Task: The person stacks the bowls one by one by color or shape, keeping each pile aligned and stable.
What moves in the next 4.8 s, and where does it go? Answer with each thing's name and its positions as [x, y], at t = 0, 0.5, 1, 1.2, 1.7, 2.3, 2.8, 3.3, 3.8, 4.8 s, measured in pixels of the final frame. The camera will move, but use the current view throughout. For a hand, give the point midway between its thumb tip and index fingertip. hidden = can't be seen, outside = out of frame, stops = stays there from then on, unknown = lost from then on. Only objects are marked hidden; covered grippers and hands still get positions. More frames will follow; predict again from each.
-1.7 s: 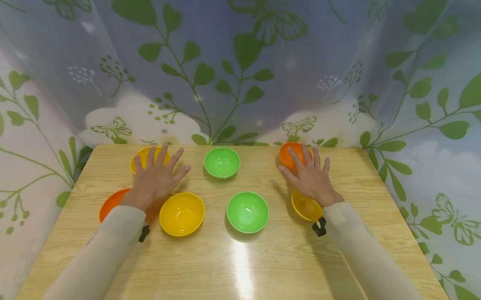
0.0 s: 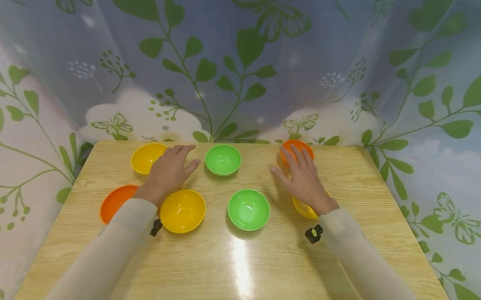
left hand: [199, 153] [202, 154] [204, 155] [204, 154] [205, 155] [206, 154] [209, 156] stops
right hand: [276, 157] [270, 160] [264, 166] [261, 169] [256, 176] [252, 183] [252, 185] [253, 187] [254, 190] [254, 195]

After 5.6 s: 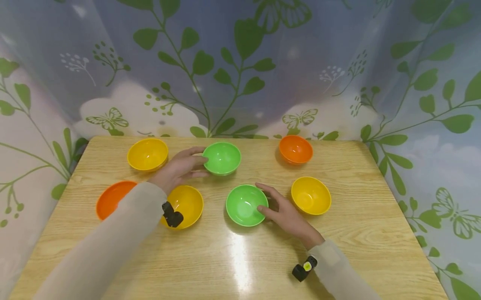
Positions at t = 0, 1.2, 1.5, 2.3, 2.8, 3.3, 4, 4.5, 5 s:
green plastic bowl: [222, 158] [224, 169] [226, 176] [235, 187] [239, 193] [242, 197] [246, 200] [247, 202] [248, 203]
left hand: [209, 154] [212, 162] [215, 167] [224, 176] [227, 181] [232, 183] [235, 185] [236, 188] [237, 189]

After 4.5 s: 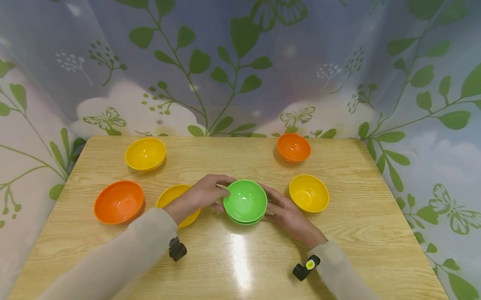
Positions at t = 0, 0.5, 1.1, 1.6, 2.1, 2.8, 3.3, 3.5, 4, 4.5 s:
left hand: [234, 187] [235, 188] [235, 187] [232, 183] [217, 176] [203, 174] [195, 175] [191, 176] [187, 181] [188, 184]

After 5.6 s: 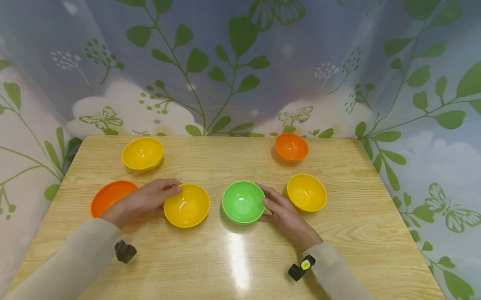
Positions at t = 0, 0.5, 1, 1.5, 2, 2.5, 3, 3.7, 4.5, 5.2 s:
yellow plastic bowl: [186, 206] [194, 197] [199, 193] [204, 190] [210, 187] [214, 185] [219, 187] [228, 188] [237, 191] [242, 196]
left hand: [188, 188] [192, 180] [197, 175] [201, 173] [207, 172] [210, 171] [215, 173] [222, 174] [231, 176] [234, 179]

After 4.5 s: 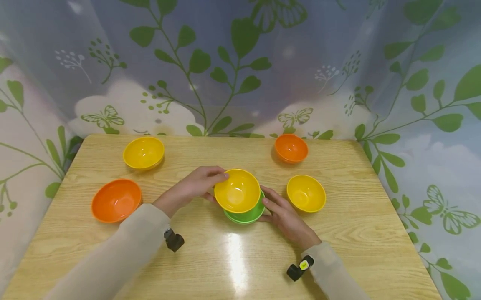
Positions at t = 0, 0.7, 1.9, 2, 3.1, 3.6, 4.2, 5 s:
yellow plastic bowl: [238, 191] [242, 196] [244, 199] stops
left hand: [231, 176] [234, 179] [234, 183] [234, 182] [228, 189] [235, 181] stops
right hand: [258, 190] [258, 190] [260, 190] [260, 190] [264, 188] [270, 184] [284, 179] [302, 174]

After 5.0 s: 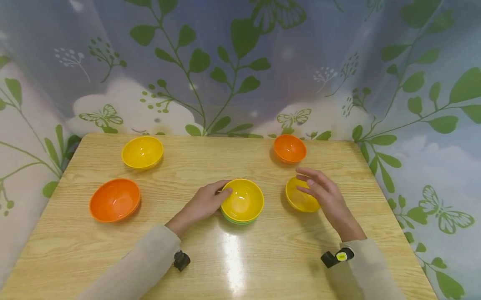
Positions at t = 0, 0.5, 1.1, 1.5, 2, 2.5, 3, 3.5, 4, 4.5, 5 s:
yellow plastic bowl: [305, 193] [305, 193] [305, 193] [305, 193] [305, 193] [305, 193] [305, 194] [302, 191] [298, 188] [295, 183] [291, 178]
right hand: [300, 174] [308, 173] [312, 174] [315, 174] [314, 176] [311, 181] [310, 181] [310, 181] [308, 178] [305, 173] [301, 168]

